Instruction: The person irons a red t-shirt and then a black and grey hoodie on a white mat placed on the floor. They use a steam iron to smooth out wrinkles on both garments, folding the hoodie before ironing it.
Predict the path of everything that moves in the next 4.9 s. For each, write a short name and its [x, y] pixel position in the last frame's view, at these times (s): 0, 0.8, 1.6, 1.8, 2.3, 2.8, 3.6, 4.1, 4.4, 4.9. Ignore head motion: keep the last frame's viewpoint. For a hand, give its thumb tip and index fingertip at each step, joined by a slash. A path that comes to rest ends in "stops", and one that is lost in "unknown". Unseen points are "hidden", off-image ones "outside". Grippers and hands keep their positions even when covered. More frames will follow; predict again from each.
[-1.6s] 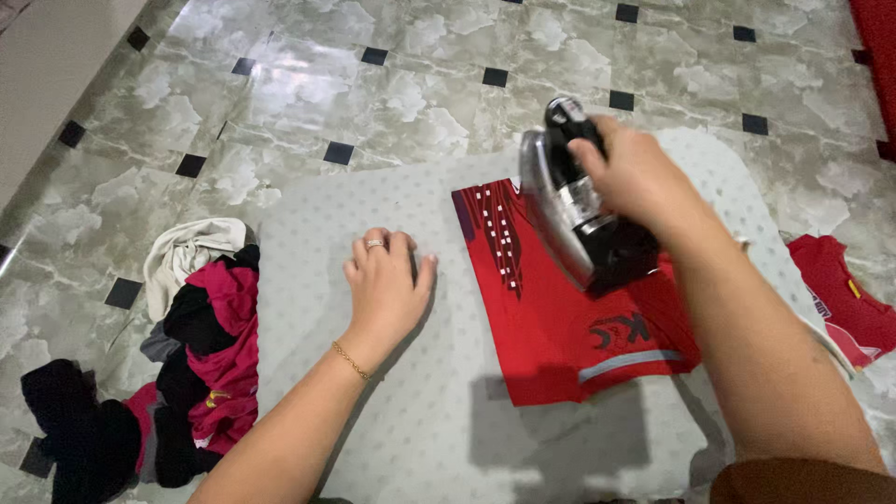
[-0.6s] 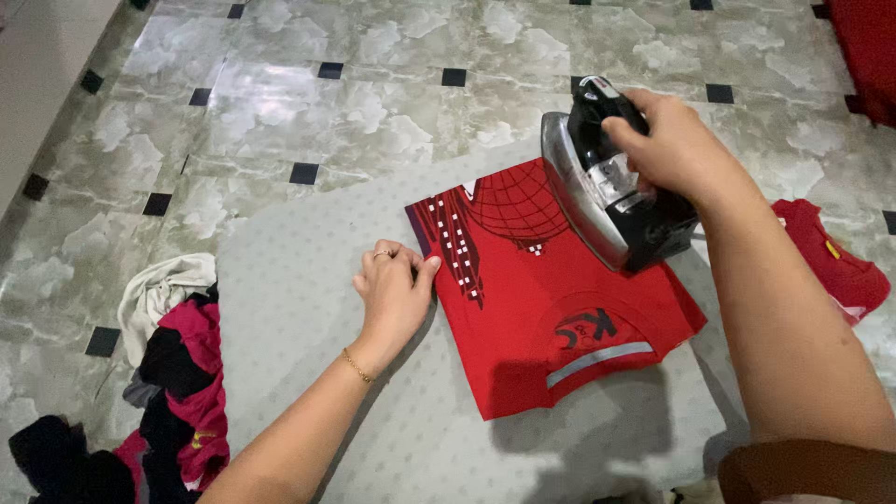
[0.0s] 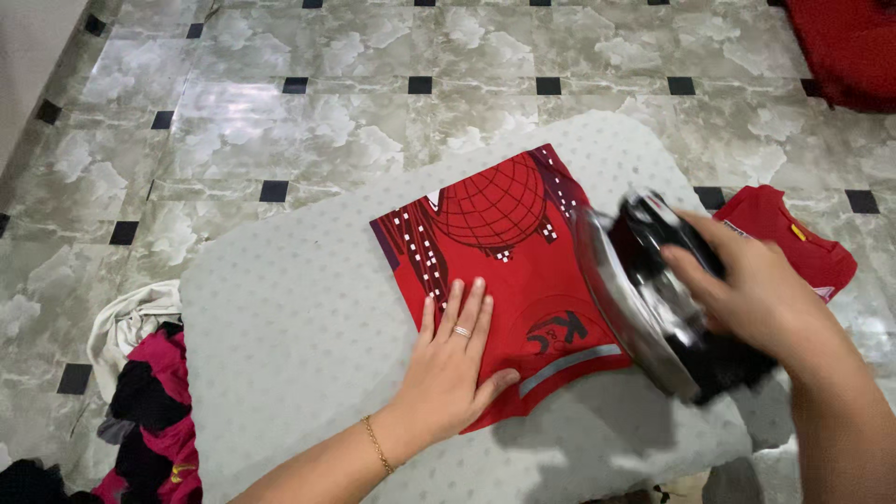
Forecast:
black and silver iron: [661, 301] [676, 330] [674, 132] [698, 156] [680, 166] stops
red Spider-Man t-shirt: [504, 277] [504, 277] [504, 277] [504, 277] [494, 292] [552, 373] [683, 437] [892, 305] [842, 258] [774, 268]
left hand: [518, 378]/[484, 298] [509, 371]/[478, 293] [400, 405]/[433, 327] [401, 396]/[444, 341] [423, 369]/[446, 354] [604, 478]/[599, 454] [577, 354]/[553, 314] [823, 238]/[828, 192] [803, 203]/[803, 151] [790, 326]/[829, 269]
right hand: [663, 258]/[672, 221] [663, 266]/[679, 228] [669, 168]/[710, 126] [670, 205]/[681, 192] [648, 336]/[678, 317] [589, 492]/[596, 424] [763, 465]/[722, 413] outside [889, 278]/[888, 252] [798, 270]/[800, 252]

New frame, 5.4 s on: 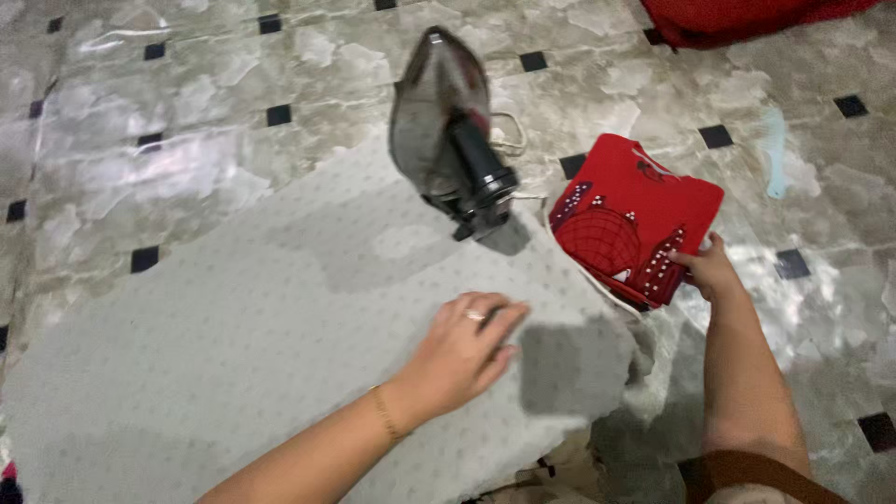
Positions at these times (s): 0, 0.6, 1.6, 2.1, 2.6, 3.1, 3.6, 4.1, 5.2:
red Spider-Man t-shirt: [637, 221] hidden hidden hidden hidden [659, 223] stops
black and grey garment: outside outside [110, 480] outside [272, 286] [280, 282] [295, 262] [345, 274] [275, 333]
left hand: [507, 353]/[521, 307] [336, 385]/[308, 360] [91, 467]/[82, 471] outside [390, 321]/[365, 284] [279, 331]/[220, 291] [372, 345]/[374, 343] [240, 257]/[240, 218] outside/[142, 463]
right hand: [667, 250]/[710, 227] [529, 288]/[528, 264] [325, 404]/[326, 409] [294, 393]/[290, 390] [374, 225]/[375, 194] [368, 172]/[367, 168] [392, 276]/[384, 211] [558, 309]/[565, 283] [532, 377]/[518, 340]

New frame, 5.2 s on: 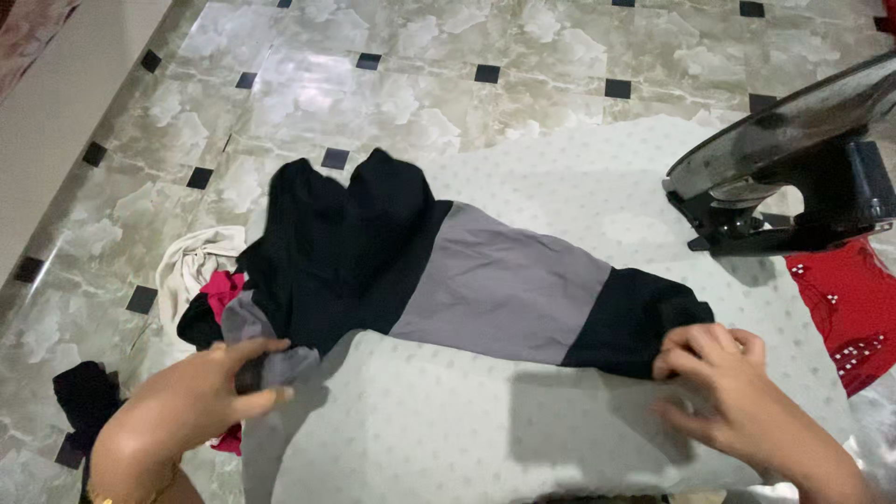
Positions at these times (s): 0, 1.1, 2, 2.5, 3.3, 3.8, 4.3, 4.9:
black and grey garment: [441, 273] [470, 283] [467, 286] [469, 269] [477, 265] [478, 273] [479, 278] [482, 284]
left hand: [289, 385]/[285, 342] [340, 247]/[294, 244] [299, 160]/[307, 170] [297, 167]/[253, 138] [363, 318]/[380, 299] [503, 327]/[498, 274] [546, 310]/[547, 268] [539, 253]/[536, 235]
right hand: [664, 406]/[662, 366] [715, 330]/[747, 324] [769, 362]/[754, 325] [740, 331]/[799, 271] [763, 387]/[784, 386] [743, 327]/[782, 306] [783, 344]/[819, 353] [750, 366]/[802, 306]

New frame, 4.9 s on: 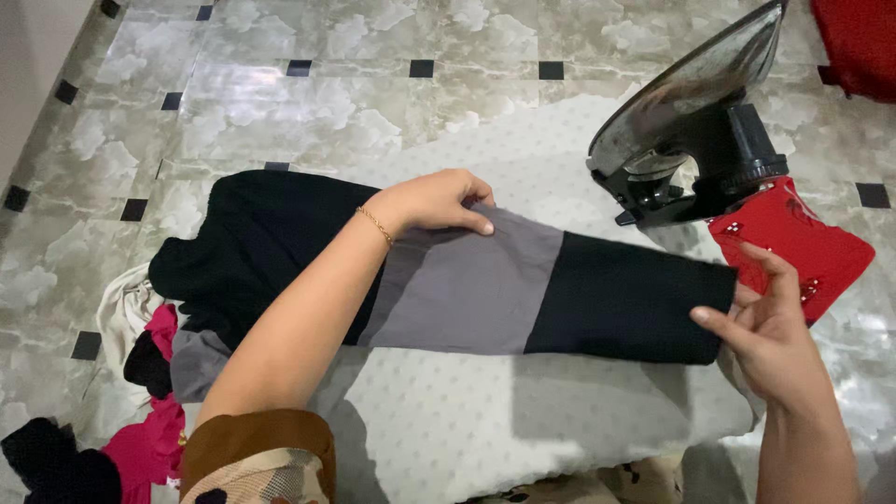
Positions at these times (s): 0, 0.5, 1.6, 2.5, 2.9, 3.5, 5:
black and silver iron: [690, 136] [690, 136] [691, 139] [599, 274] [564, 246] [577, 285] [410, 224]
black and grey garment: [427, 273] [429, 276] [409, 270] [409, 270] [409, 270] [416, 268] [399, 275]
left hand: [485, 235]/[482, 218] [535, 239]/[529, 232] [661, 414]/[645, 323] [560, 471]/[546, 373] [558, 475]/[547, 377] [236, 164]/[199, 178] [228, 265]/[253, 251]
right hand: [697, 316]/[737, 251] [690, 337]/[678, 310] [659, 196]/[679, 179] [553, 270]/[611, 243] [510, 238]/[528, 181] [546, 281]/[565, 222] [354, 223]/[389, 186]

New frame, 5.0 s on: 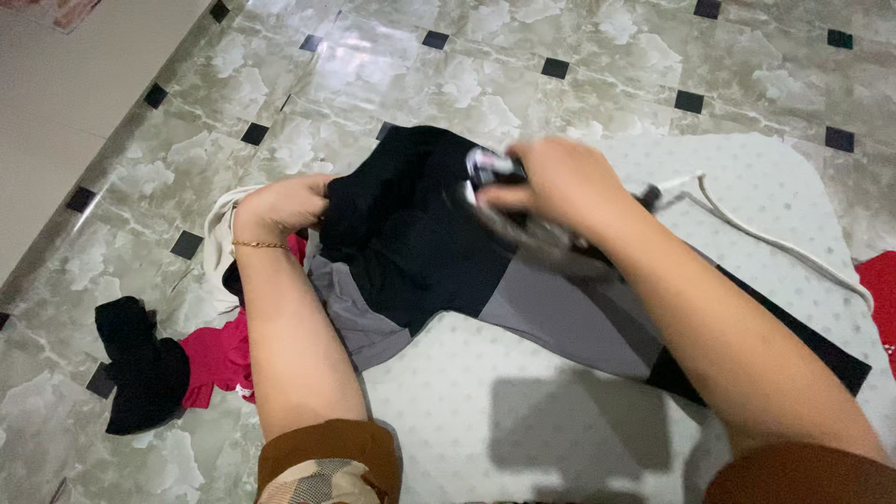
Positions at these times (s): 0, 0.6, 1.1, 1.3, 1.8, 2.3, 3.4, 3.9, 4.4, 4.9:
black and silver iron: [553, 221] [568, 287] [538, 250] [596, 329] [621, 339] [545, 177] [494, 180] [552, 292] [468, 216] [634, 332]
black and grey garment: [504, 266] [506, 266] [498, 272] [518, 258] [532, 257] [525, 249] [515, 263] [514, 239] [519, 275] [530, 256]
left hand: [348, 214]/[371, 207] [288, 164]/[298, 164] [281, 175]/[278, 174] [307, 145]/[276, 133] [419, 163]/[419, 166] [409, 148]/[383, 172] [389, 179]/[342, 174] [363, 187]/[348, 174] [370, 160]/[344, 166] [384, 151]/[347, 168]
right hand: [481, 205]/[520, 177] [514, 294]/[544, 241] [474, 247]/[506, 214] [539, 347]/[560, 281] [569, 356]/[589, 292] [486, 159]/[527, 122] [430, 145]/[483, 126] [495, 274]/[516, 238] [409, 172]/[450, 155] [585, 348]/[596, 288]

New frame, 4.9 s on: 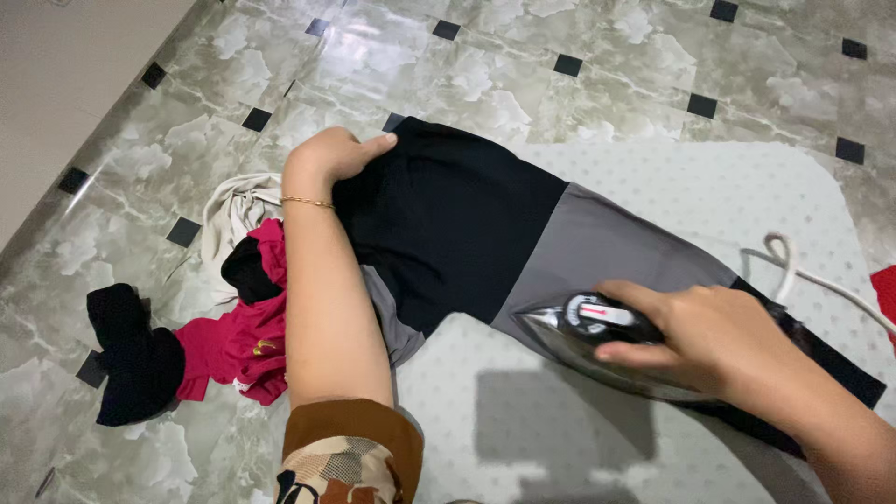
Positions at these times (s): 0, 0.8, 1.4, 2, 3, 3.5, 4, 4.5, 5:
black and silver iron: [644, 343] [575, 216] [621, 257] [660, 266] [580, 332] [715, 387] [549, 301] [732, 364] [622, 215]
left hand: [391, 141]/[352, 158] [415, 141]/[394, 146] [410, 110]/[396, 130] [453, 119]/[418, 103] [459, 189]/[445, 197] [436, 325]/[413, 313] [411, 327]/[392, 319] [556, 454]/[552, 376] outside/[629, 425]
right hand: [594, 357]/[605, 295] [520, 198]/[547, 156] [567, 252]/[595, 201] [612, 264]/[636, 212] [523, 347]/[540, 278] [680, 409]/[695, 335] [487, 308]/[519, 254] [690, 368]/[734, 310] [566, 187]/[608, 149]

